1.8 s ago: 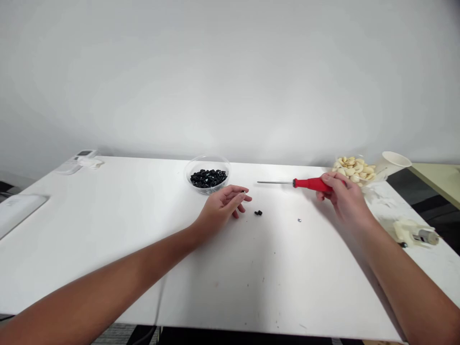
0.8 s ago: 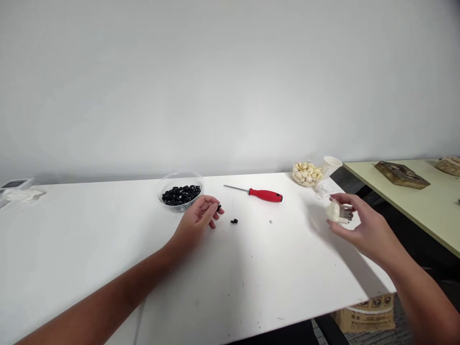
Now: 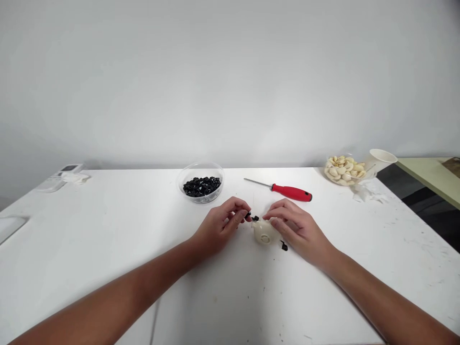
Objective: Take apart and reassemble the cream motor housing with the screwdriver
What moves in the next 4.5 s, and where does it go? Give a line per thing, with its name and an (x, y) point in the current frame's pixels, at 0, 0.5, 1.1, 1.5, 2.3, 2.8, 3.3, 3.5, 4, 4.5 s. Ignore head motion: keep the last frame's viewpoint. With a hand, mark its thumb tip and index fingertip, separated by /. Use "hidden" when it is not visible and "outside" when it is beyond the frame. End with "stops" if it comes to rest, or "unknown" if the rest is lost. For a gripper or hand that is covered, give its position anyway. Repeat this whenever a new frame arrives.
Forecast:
red-handled screwdriver: (279, 189) (279, 189) (279, 189) (279, 189) (279, 189) (279, 189) (279, 189) (279, 189) (290, 189) (305, 200)
cream motor housing: (265, 232) (273, 232) (271, 235) (270, 237) (272, 235) (270, 231) (270, 232) (270, 230) (257, 227) (254, 223)
small black plastic clip: (248, 215) (248, 215) (248, 215) (249, 215) (248, 216) (254, 226) (252, 225) (251, 223) (244, 214) (240, 211)
left hand: (246, 211)/(248, 213) (246, 212)/(248, 214) (246, 211)/(247, 213) (248, 212)/(250, 214) (250, 219)/(255, 215) (253, 229)/(261, 223) (256, 231)/(257, 227) (253, 228)/(255, 225) (241, 219)/(251, 216) (238, 215)/(247, 212)
right hand: (271, 221)/(264, 222) (274, 212)/(276, 216) (274, 247)/(271, 222) (274, 253)/(276, 241) (278, 244)/(275, 231) (271, 233)/(274, 226) (269, 227)/(274, 228) (291, 204)/(290, 201) (311, 184)/(306, 187) (329, 184)/(320, 187)

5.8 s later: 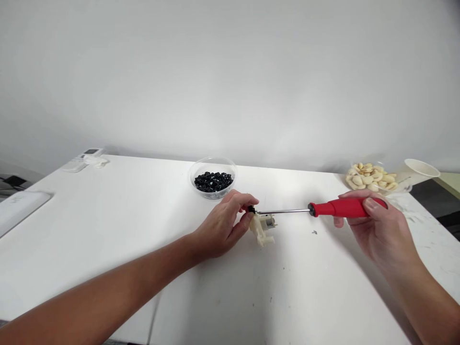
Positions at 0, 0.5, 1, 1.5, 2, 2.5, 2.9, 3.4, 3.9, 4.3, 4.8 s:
red-handled screwdriver: (323, 209) (324, 208) (314, 206) (310, 205) (310, 209) (312, 208) (313, 209) (311, 210) (308, 207) (307, 207) (302, 205)
cream motor housing: (262, 227) (262, 227) (259, 226) (260, 227) (260, 227) (259, 227) (260, 228) (259, 228) (254, 216) (251, 208) (246, 204)
small black plastic clip: (250, 209) (251, 209) (248, 208) (250, 209) (249, 208) (249, 209) (250, 211) (248, 209) (247, 196) (247, 191) (244, 187)
left hand: (246, 215)/(257, 207) (247, 215)/(258, 208) (243, 216)/(256, 205) (245, 214)/(257, 207) (244, 214)/(257, 208) (245, 215)/(258, 209) (246, 217)/(259, 213) (246, 215)/(256, 204) (247, 200)/(255, 201) (258, 214)/(258, 194) (250, 209)/(247, 179)
right hand: (359, 197)/(345, 196) (359, 197)/(345, 198) (345, 206)/(332, 202) (337, 196)/(326, 203) (336, 199)/(337, 219) (339, 202)/(334, 209) (337, 206)/(334, 209) (336, 204)/(325, 209) (334, 207)/(324, 211) (329, 216)/(326, 212) (322, 212)/(317, 207)

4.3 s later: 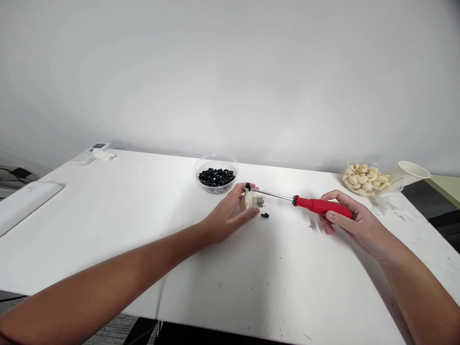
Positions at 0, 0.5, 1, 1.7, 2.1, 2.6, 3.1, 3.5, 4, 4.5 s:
red-handled screwdriver: (303, 202) (298, 200) (296, 201) (294, 205) (296, 206) (297, 207) (294, 209) stops
cream motor housing: (252, 201) (246, 198) (244, 196) stops
left hand: (258, 206)/(258, 189) (250, 202)/(248, 175) (246, 200)/(249, 179) (244, 199)/(247, 177) (247, 203)/(249, 182) (248, 204)/(252, 192) (248, 204)/(251, 188) (244, 201)/(248, 194) (242, 198)/(246, 195) (243, 203)/(249, 195)
right hand: (322, 210)/(320, 207) (316, 207)/(313, 203) (312, 211)/(311, 204) (305, 217)/(308, 210) (308, 210)/(315, 225) (305, 219)/(311, 208) (304, 213)/(306, 222) (300, 221)/(306, 213) (309, 219)/(308, 210) (300, 219)/(306, 217)

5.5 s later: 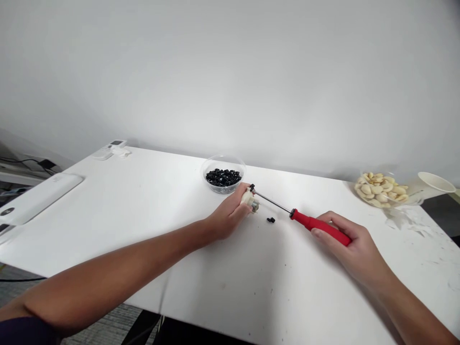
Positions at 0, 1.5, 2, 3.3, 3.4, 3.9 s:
right hand: (311, 229)/(316, 235) (304, 221)/(309, 239) (308, 227)/(309, 218) (313, 228)/(314, 218) (314, 230)/(314, 220) (314, 227)/(318, 233)

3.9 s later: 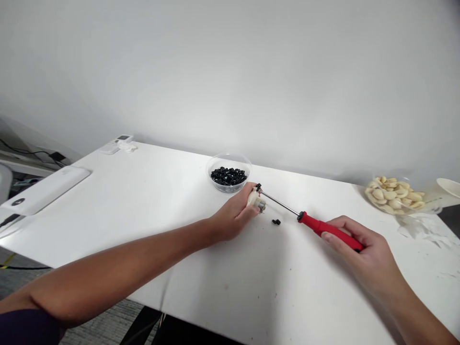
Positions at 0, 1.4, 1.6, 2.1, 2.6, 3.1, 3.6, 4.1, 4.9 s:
left hand: (256, 209)/(261, 202) (258, 196)/(264, 196) (258, 196)/(265, 195) (257, 191)/(266, 190) (259, 191)/(266, 195) (272, 217)/(267, 183) (255, 211)/(264, 190) (253, 208)/(262, 192) (254, 202)/(262, 188)
right hand: (322, 231)/(325, 238) (318, 227)/(317, 220) (320, 228)/(319, 221) (321, 228)/(319, 221) (320, 228)/(320, 222) (323, 227)/(321, 222) (319, 235)/(323, 227) (312, 232)/(315, 234) (321, 232)/(320, 219)

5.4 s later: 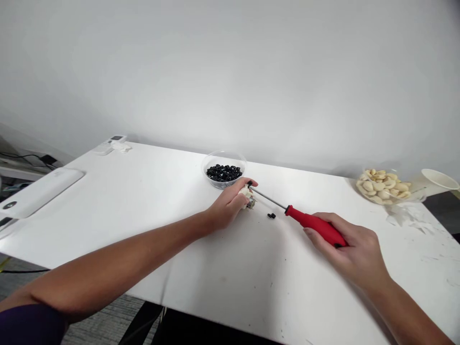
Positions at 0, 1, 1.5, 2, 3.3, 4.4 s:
red-handled screwdriver: (296, 215) (315, 206) (315, 196) stops
cream motor housing: (247, 196) (249, 192) (251, 200) (253, 210) (255, 231) (276, 204)
small black plastic clip: (249, 183) (251, 179) (261, 188) (268, 202) (275, 226) (297, 208)
left hand: (247, 200)/(257, 189) (256, 197)/(256, 176) (261, 210)/(258, 179) (264, 222)/(260, 209) (252, 200)/(266, 212) (259, 198)/(266, 193)
right hand: (310, 229)/(310, 225) (328, 206)/(325, 220) (320, 204)/(324, 204) (311, 211)/(312, 197) (274, 231)/(269, 224) (293, 211)/(292, 203)

